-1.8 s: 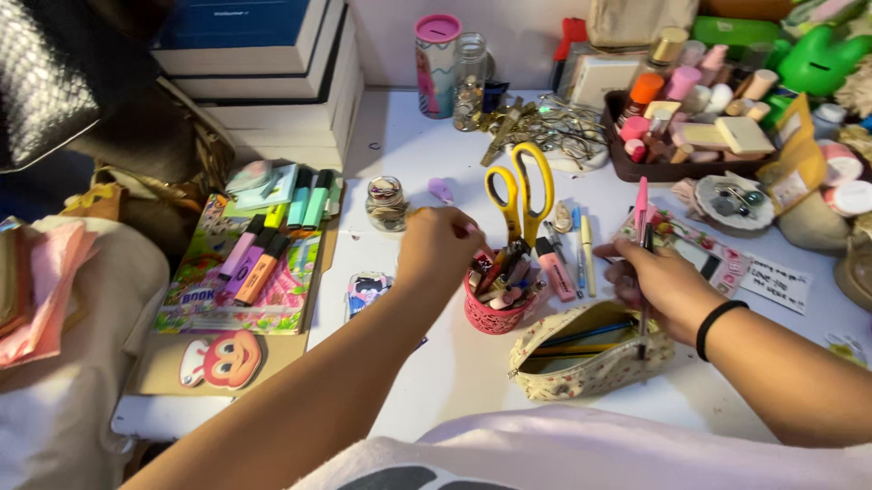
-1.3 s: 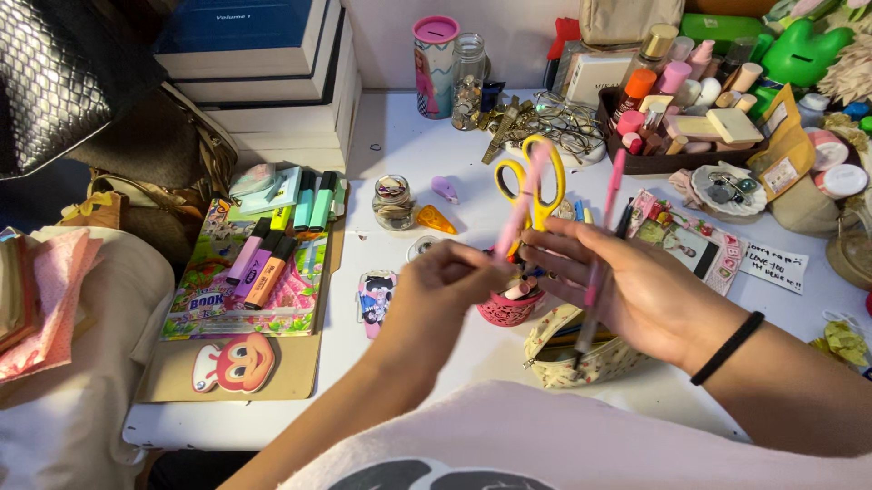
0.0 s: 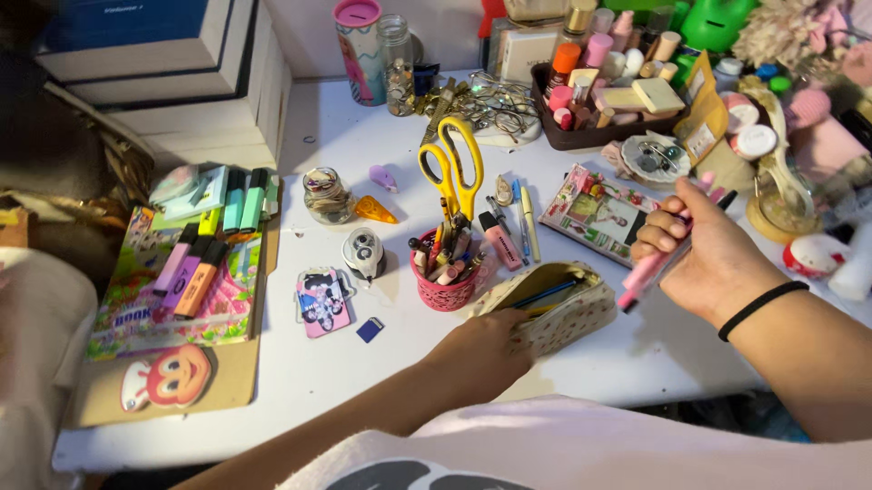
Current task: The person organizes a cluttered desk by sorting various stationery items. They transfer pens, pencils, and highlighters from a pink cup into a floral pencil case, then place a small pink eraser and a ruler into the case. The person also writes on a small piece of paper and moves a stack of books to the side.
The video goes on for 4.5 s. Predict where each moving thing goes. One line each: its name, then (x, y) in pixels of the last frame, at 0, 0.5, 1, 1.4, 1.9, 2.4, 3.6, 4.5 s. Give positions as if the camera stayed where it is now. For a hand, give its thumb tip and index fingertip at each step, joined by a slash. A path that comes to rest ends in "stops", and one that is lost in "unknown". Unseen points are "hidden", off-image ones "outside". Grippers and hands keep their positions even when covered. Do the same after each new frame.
floral pencil case: (552, 308) (578, 306) (575, 302) (574, 302) (574, 302) (574, 302) (574, 302) (617, 293)
bunch of pink and black pens: (670, 248) (549, 251) (547, 314) (547, 314) (547, 314) (547, 314) (547, 314) hidden
light pink pen: (659, 255) (536, 250) hidden hidden hidden hidden hidden hidden
clear ballpoint pen: (501, 222) (501, 222) (501, 222) (501, 222) (541, 195) (581, 208) (564, 211) (667, 205)
black pen cap: hidden hidden hidden (511, 197) (537, 161) (568, 177) (554, 183) hidden
left hand: (525, 360)/(521, 323) (544, 353)/(545, 343) (527, 341)/(530, 327) (488, 341)/(488, 330) (444, 300)/(443, 293) (492, 283)/(492, 282) (592, 182)/(571, 173) (653, 259)/(660, 302)
right hand: (677, 178)/(680, 209) (535, 259)/(527, 267) (536, 248)/(532, 246) (530, 232)/(540, 224) (546, 212)/(547, 218) (592, 233)/(604, 230) (589, 243)/(581, 237) (679, 194)/(665, 213)

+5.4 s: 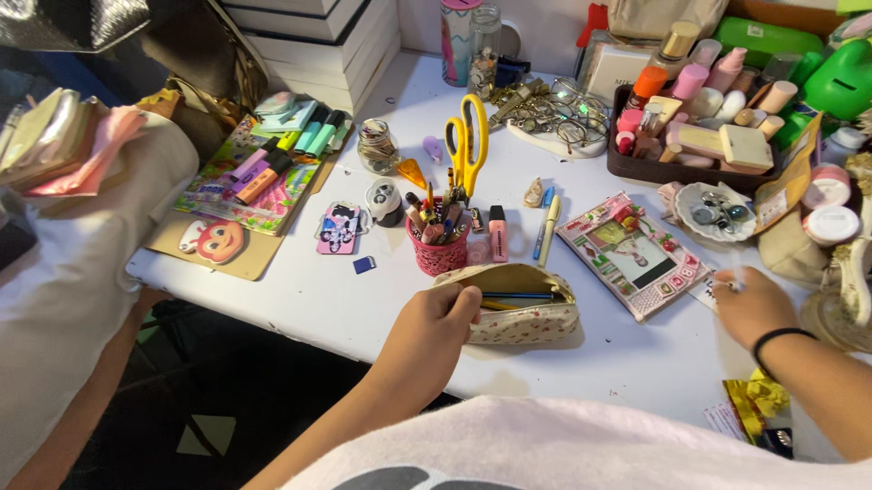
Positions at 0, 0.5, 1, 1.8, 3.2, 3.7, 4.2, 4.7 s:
floral pencil case: (510, 308) (530, 308) (533, 301) (495, 297) stops
clear ballpoint pen: (736, 272) (750, 302) (695, 330) (655, 261) (655, 67) (666, 46) (676, 32) (686, 29)
handwritten paper note: (708, 287) (715, 320) (668, 339) (589, 302) (498, 122) (496, 108) (496, 100) (498, 88)
left hand: (476, 288)/(473, 330) (516, 274)/(511, 316) (543, 253)/(530, 294) (560, 241)/(553, 246) (528, 113)/(550, 164) (523, 95)/(553, 156) (527, 94)/(524, 143) (530, 79)/(526, 129)
right hand: (714, 285)/(722, 278) (702, 326)/(748, 328) (654, 348)/(705, 339) (605, 305)/(615, 303) (535, 101)/(582, 111) (537, 81)/(593, 91) (539, 70)/(601, 77) (556, 65)/(615, 70)

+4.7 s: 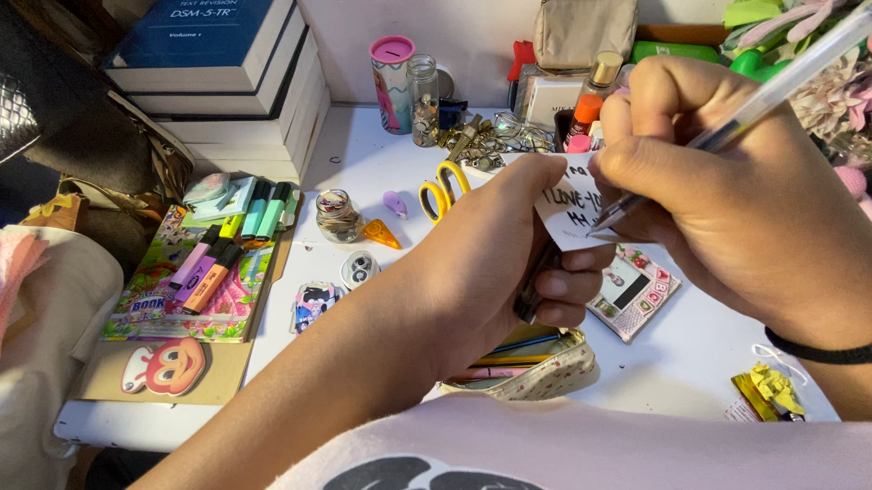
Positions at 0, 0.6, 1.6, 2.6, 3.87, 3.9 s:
clear ballpoint pen: (736, 125) (752, 121) (673, 304) (560, 277) (527, 308) (527, 312)
handwritten paper note: (575, 207) (584, 199) (651, 281) (715, 298) stops
left hand: (565, 170)/(586, 230) (572, 169)/(599, 227) (528, 310)/(543, 277) (527, 310)/(522, 296) (494, 327)/(488, 327) (488, 329)/(482, 325)
right hand: (602, 161)/(675, 168) (622, 154)/(693, 168) (693, 283)/(649, 275) (572, 239)/(572, 269) (545, 269)/(536, 278) (553, 263)/(547, 272)

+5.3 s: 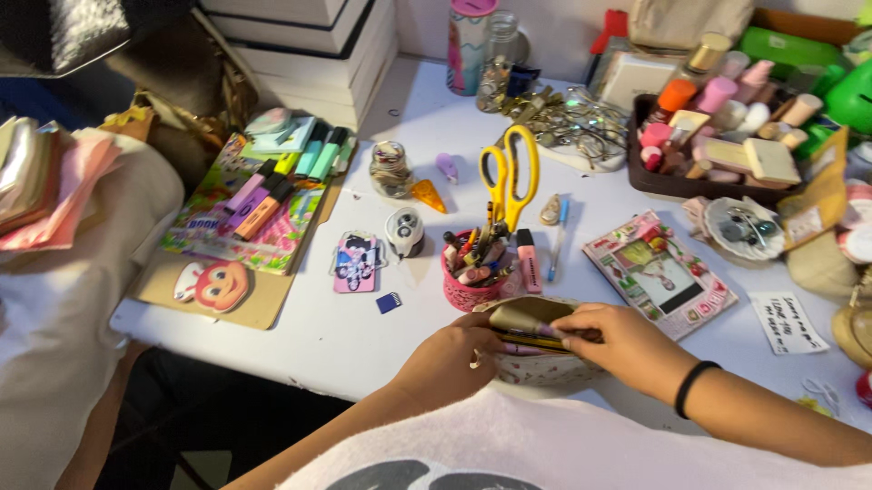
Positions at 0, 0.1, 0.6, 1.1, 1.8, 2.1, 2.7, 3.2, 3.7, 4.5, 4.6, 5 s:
blue pen: (559, 237) (559, 237) (559, 237) (560, 240) (536, 244) (452, 184) (435, 236) hidden hidden (448, 246) stops
pink highlighter: (529, 260) (529, 260) (529, 260) (529, 260) (529, 260) (529, 260) hidden hidden hidden (521, 282) (522, 284) (529, 268)
left hand: (494, 364)/(497, 357) (497, 352)/(489, 356) (488, 335)/(495, 332) (411, 324)/(420, 319) (500, 270)/(490, 236) (468, 203)/(468, 200) (447, 242)/(452, 234) (441, 248)/(453, 240) (413, 240)/(424, 214) (369, 287)/(378, 277) (365, 292)/(375, 282) (403, 328)/(411, 320)
right hand: (568, 343)/(552, 326) (569, 350)/(559, 337) (585, 291)/(584, 283) (557, 267)/(577, 280) (524, 296)/(520, 286) (518, 285)/(515, 242) (484, 308)/(480, 277) (471, 289)/(473, 257) (481, 271)/(485, 255) (527, 289)/(542, 281) (528, 293)/(544, 285) (564, 273)/(564, 269)

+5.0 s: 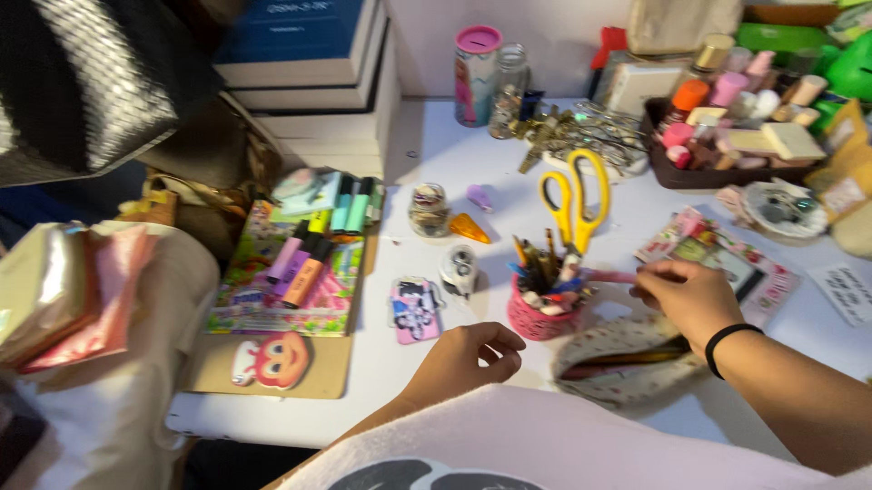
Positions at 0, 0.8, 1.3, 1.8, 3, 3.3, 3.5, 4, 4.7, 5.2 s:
floral pencil case: (627, 363) (645, 362) (643, 361) (642, 358) (625, 362) (626, 354) (637, 352) (636, 350) (630, 345) (616, 350)
pink highlighter: (609, 278) (692, 348) (693, 329) (668, 341) (629, 347) (633, 334) stops
small beige correction tape: (596, 222) (596, 222) (596, 222) (596, 222) (596, 222) (596, 222) (596, 222) (596, 222) (615, 228) (687, 342)
left hand: (514, 362)/(515, 352) (607, 377)/(606, 376) (602, 347)/(599, 337) (608, 370)/(611, 334) (590, 389)/(580, 365) (593, 373)/(588, 360) (614, 400)/(612, 381) (586, 377)/(588, 366) (604, 380)/(589, 353) (622, 394)/(590, 340)
right hand: (641, 277)/(637, 273) (728, 338)/(713, 331) (737, 337)/(729, 329) (722, 341)/(717, 343) (669, 349)/(645, 338) (672, 333)/(667, 327) (693, 293)/(679, 290) (634, 233)/(622, 224) (619, 241)/(618, 227) (695, 356)/(672, 324)

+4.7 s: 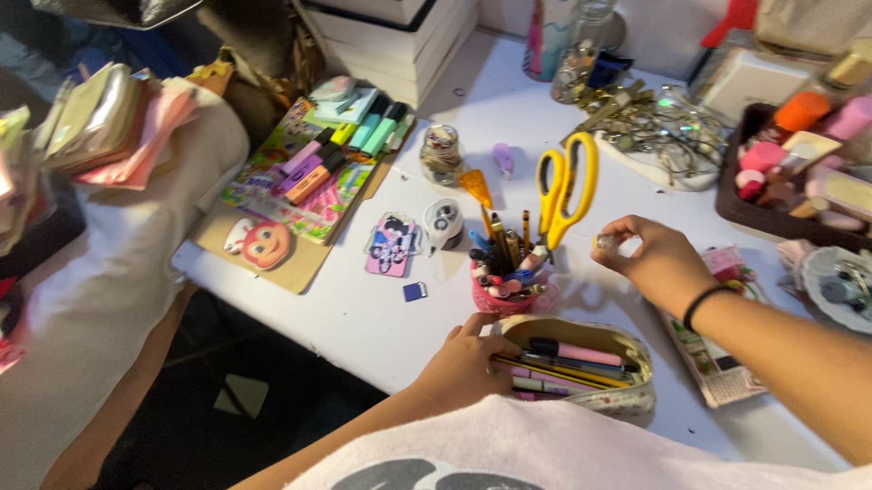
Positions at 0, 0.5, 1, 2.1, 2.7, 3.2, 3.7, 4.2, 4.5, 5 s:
floral pencil case: (575, 367) (560, 366) (564, 384) (564, 384) (564, 384) (572, 381) (572, 368) (568, 352) (573, 353) (593, 361)
blue pen: (480, 242) (480, 242) (480, 242) (458, 214) (470, 201) stops
small beige correction tape: (608, 244) (608, 385) hidden hidden (609, 387) (609, 387) (609, 387) (609, 387) (609, 387) hidden
pink pen cup with scissors: (508, 289) (508, 289) (508, 289) (477, 267) (490, 259) stops
small black eraser: hidden hidden hidden hidden (549, 252) (559, 358) (550, 364) (541, 369) (541, 369) hidden
left hand: (512, 386)/(515, 357) (525, 406)/(524, 344) (460, 358)/(471, 341) (369, 282)/(378, 272) (373, 310)/(386, 300) (463, 372)/(476, 350) (501, 396)/(509, 376) (501, 390)/(496, 378) (516, 391)/(505, 384) (516, 367)/(502, 382)
right hand: (598, 258)/(609, 244) (594, 402)/(591, 362) (558, 322)/(570, 292) (489, 284)/(503, 250) (539, 269)/(547, 260) (573, 367)/(575, 355) (574, 398)/(572, 388) (673, 417)/(670, 395) (669, 431)/(663, 411) (532, 396)/(520, 360)

